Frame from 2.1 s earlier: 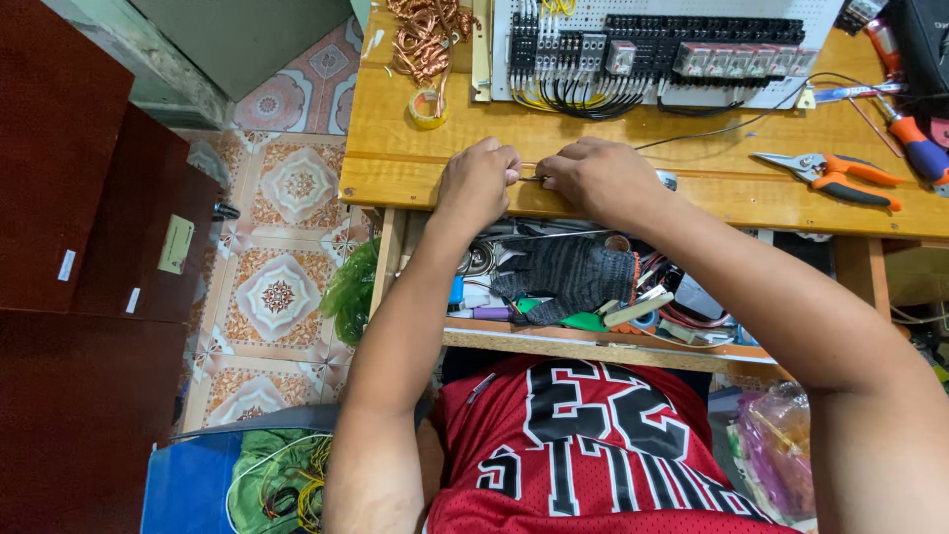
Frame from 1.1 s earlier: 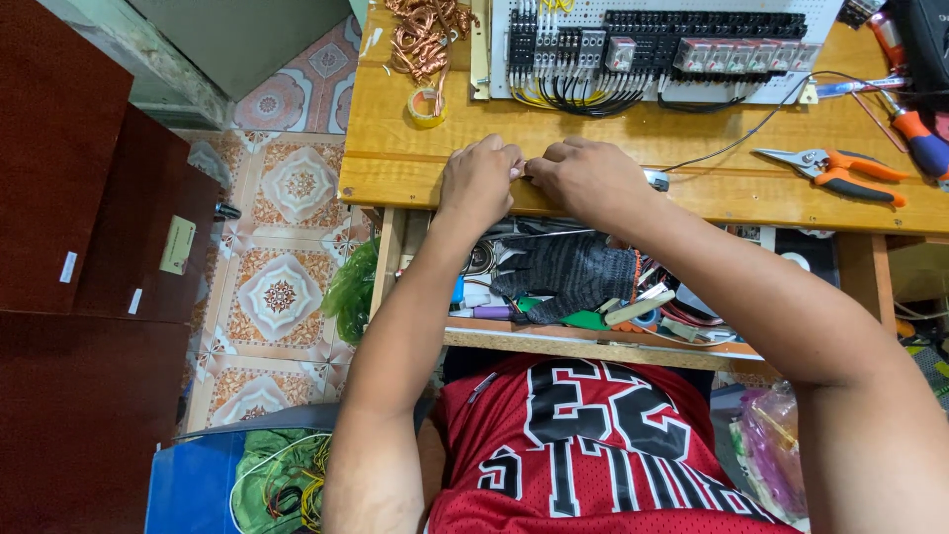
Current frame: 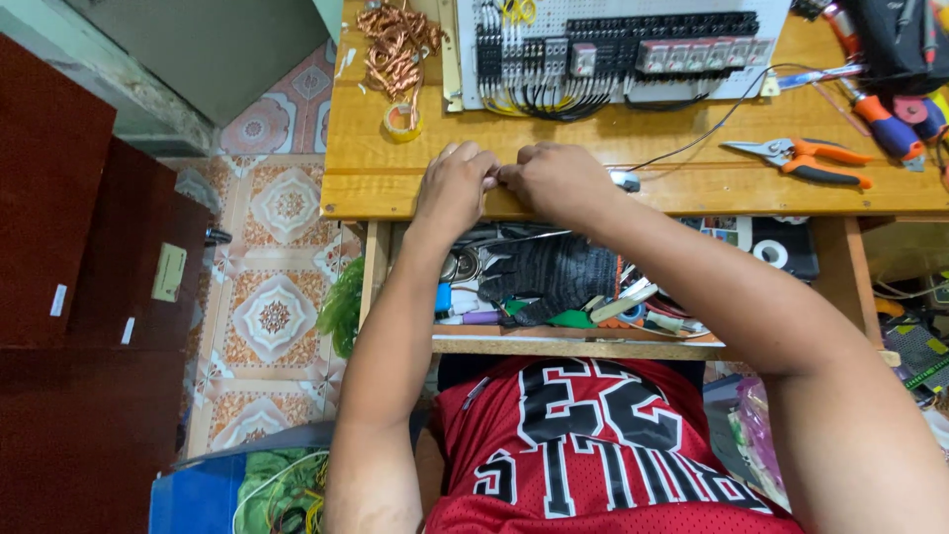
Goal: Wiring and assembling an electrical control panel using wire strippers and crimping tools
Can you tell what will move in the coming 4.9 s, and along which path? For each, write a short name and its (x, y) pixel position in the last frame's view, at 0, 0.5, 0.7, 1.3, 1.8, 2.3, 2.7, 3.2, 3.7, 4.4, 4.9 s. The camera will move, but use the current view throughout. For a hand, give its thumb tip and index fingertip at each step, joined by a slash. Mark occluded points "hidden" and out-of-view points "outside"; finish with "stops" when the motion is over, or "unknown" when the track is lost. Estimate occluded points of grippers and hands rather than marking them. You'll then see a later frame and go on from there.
thin black wire: (709, 133) (699, 137) (699, 138) (692, 142) (695, 144) (699, 142) stops
silver utility knife: (621, 181) (623, 176) (623, 177) (626, 193) (625, 194) (622, 192) (621, 194) (617, 197) (628, 195) (620, 197) (617, 201)

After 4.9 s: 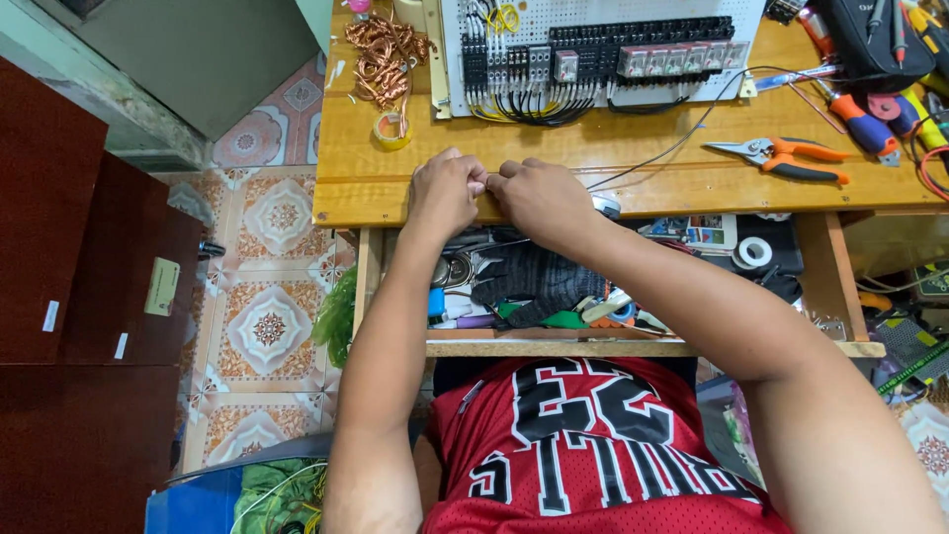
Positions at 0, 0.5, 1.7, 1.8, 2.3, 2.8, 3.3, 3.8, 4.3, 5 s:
silver utility knife: (602, 205) (603, 207) (610, 205) (611, 205) (614, 205) (615, 203) (613, 200) (617, 194) (505, 185) (604, 193)

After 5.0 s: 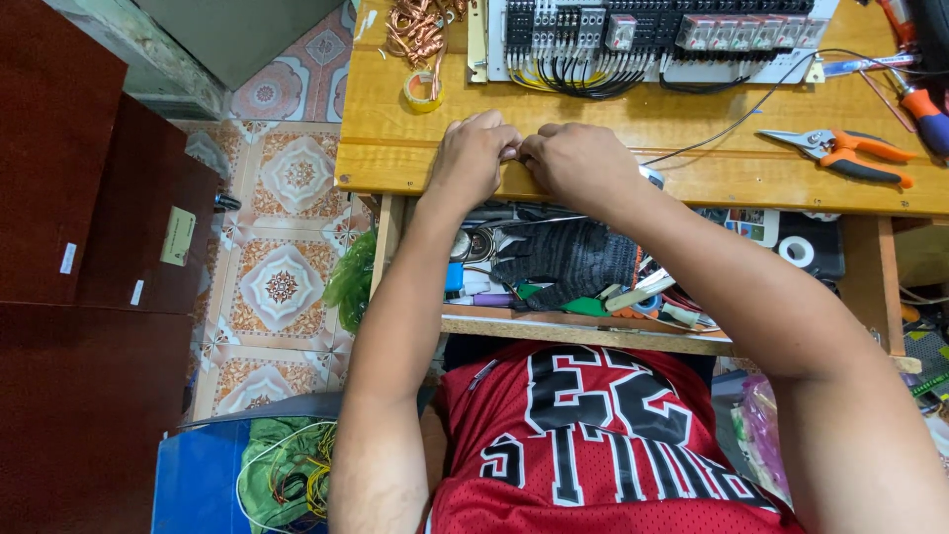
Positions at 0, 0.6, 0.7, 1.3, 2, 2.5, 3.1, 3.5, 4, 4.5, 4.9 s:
thin black wire: (730, 129) (724, 133) (727, 133) (728, 130) (732, 153) (795, 187) (822, 194) (826, 197) (814, 195) (737, 174) (709, 187)
silver utility knife: (648, 177) (646, 183) (646, 185) (660, 190) (544, 276) (593, 286) stops
left hand: (515, 147)/(511, 156) (514, 149)/(512, 158) (514, 149)/(513, 158) (510, 151)/(511, 161) (528, 129)/(518, 122) (565, 150)/(558, 146) (588, 159)/(580, 175) (605, 178)/(580, 208) (584, 159)/(583, 151) (524, 137)/(523, 132) (518, 149)/(512, 141)
right hand: (533, 165)/(543, 162) (534, 165)/(543, 169) (536, 167)/(544, 173) (547, 168)/(554, 170) (543, 287)/(545, 270) (573, 137)/(567, 120) (586, 126)/(580, 131) (625, 103)/(627, 111) (628, 101)/(626, 92) (435, 68)/(422, 65) (343, 81)/(344, 78)

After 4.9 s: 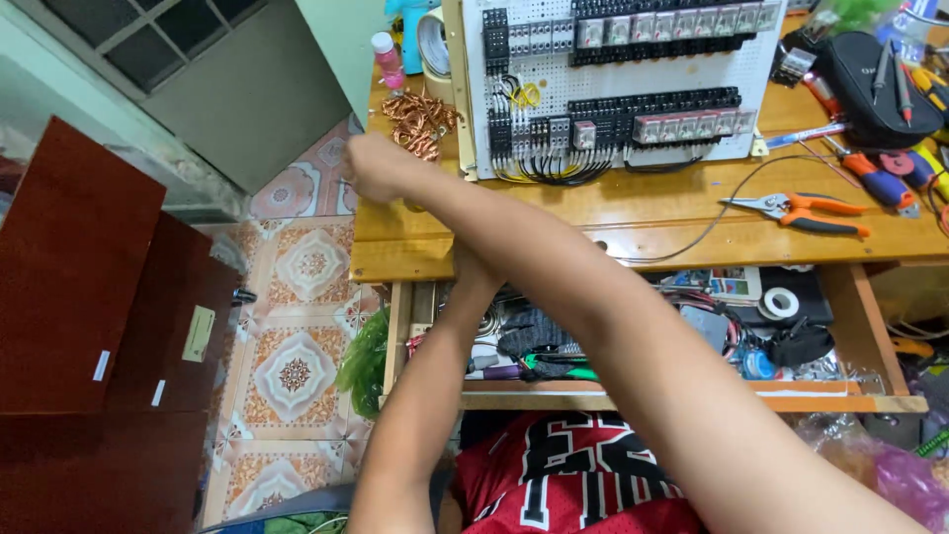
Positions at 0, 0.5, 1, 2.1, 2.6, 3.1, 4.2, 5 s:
thin black wire: (688, 248) (693, 239) (740, 246) (722, 233) (719, 209) (715, 186) (688, 182) (684, 177)
silver utility knife: (597, 346) (597, 346) (597, 346) (597, 346) (597, 346) (597, 346) (597, 346) (622, 263)
left hand: (514, 229)/(508, 222) (513, 222)/(509, 224) (571, 193)/(571, 173) (579, 221)/(568, 222) (578, 227)/(564, 224) (538, 227)/(535, 223) (528, 226)/(538, 231) (524, 227)/(534, 232)
right hand: (358, 186)/(359, 184) (443, 183)/(438, 169) (609, 217)/(608, 204) (606, 240)/(613, 254) (613, 222)/(614, 224) (613, 225)/(615, 215) (579, 241)/(573, 235) (617, 277)/(598, 246)

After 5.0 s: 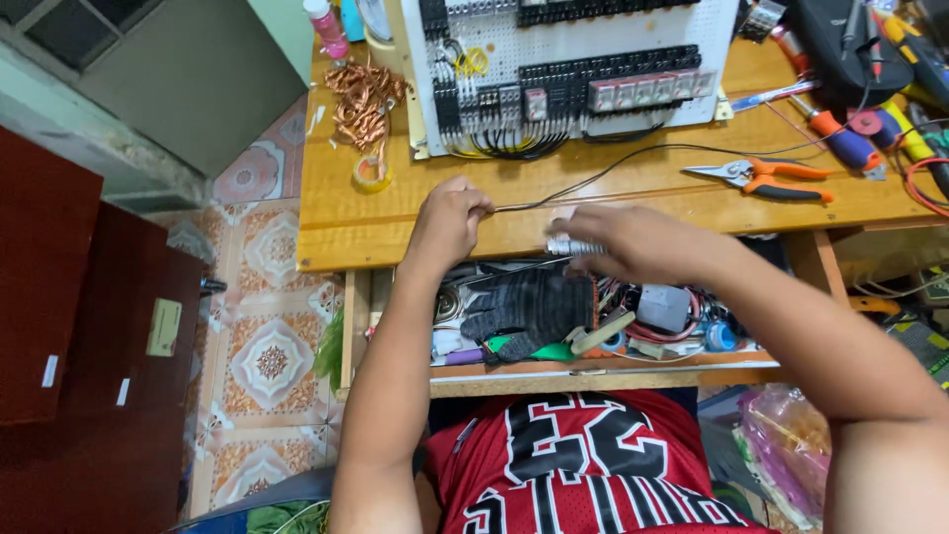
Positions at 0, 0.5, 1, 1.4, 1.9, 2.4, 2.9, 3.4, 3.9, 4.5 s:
silver utility knife: (578, 246) (524, 213) (522, 205) (508, 209) (507, 209) (619, 185) (620, 188) (621, 189) (626, 193) (514, 208)
left hand: (481, 209)/(492, 214) (480, 210)/(487, 214) (477, 212)/(483, 212) (475, 210)/(483, 216) (471, 209)/(486, 218) (467, 212)/(486, 218) (466, 223)/(483, 220) (470, 220)/(482, 219) (470, 215)/(480, 219) (470, 210)/(483, 218)
right hand: (572, 262)/(552, 229) (533, 219)/(521, 209) (532, 209)/(518, 202) (523, 212)/(510, 208) (521, 209)/(509, 206) (517, 213)/(511, 211) (522, 209)/(511, 211) (524, 210)/(513, 211) (525, 214)/(519, 211) (541, 211)/(521, 201)

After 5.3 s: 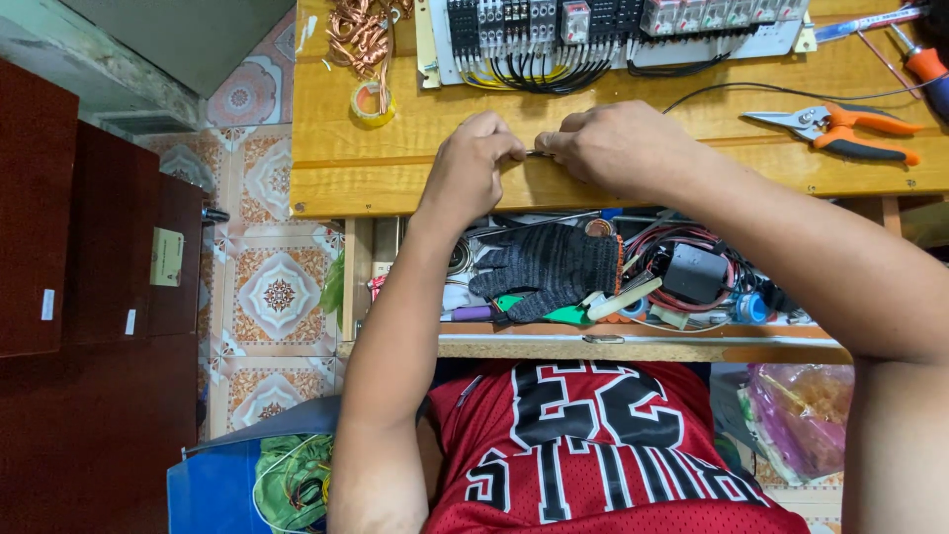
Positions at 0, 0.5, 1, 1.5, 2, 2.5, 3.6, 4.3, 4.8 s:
thin black wire: (719, 86) (717, 86) (739, 64) (756, 76) (780, 71) (792, 74) (732, 78) (754, 71) (725, 68)
silver utility knife: (540, 153) (546, 154) (665, 198) (628, 242) stops
left hand: (497, 156)/(520, 163) (513, 153)/(515, 149) (507, 133)/(493, 131) (532, 133)/(518, 150) (554, 145)/(545, 153) (573, 156)/(552, 171) (545, 135)/(528, 163) (521, 142)/(525, 137) (506, 142)/(505, 137)
right hand: (560, 158)/(556, 154) (557, 155)/(553, 154) (531, 197)/(530, 182) (533, 137)/(529, 124) (554, 141)/(550, 133) (560, 131)/(557, 128) (568, 129)/(566, 87) (550, 142)/(554, 136) (533, 179)/(535, 142)

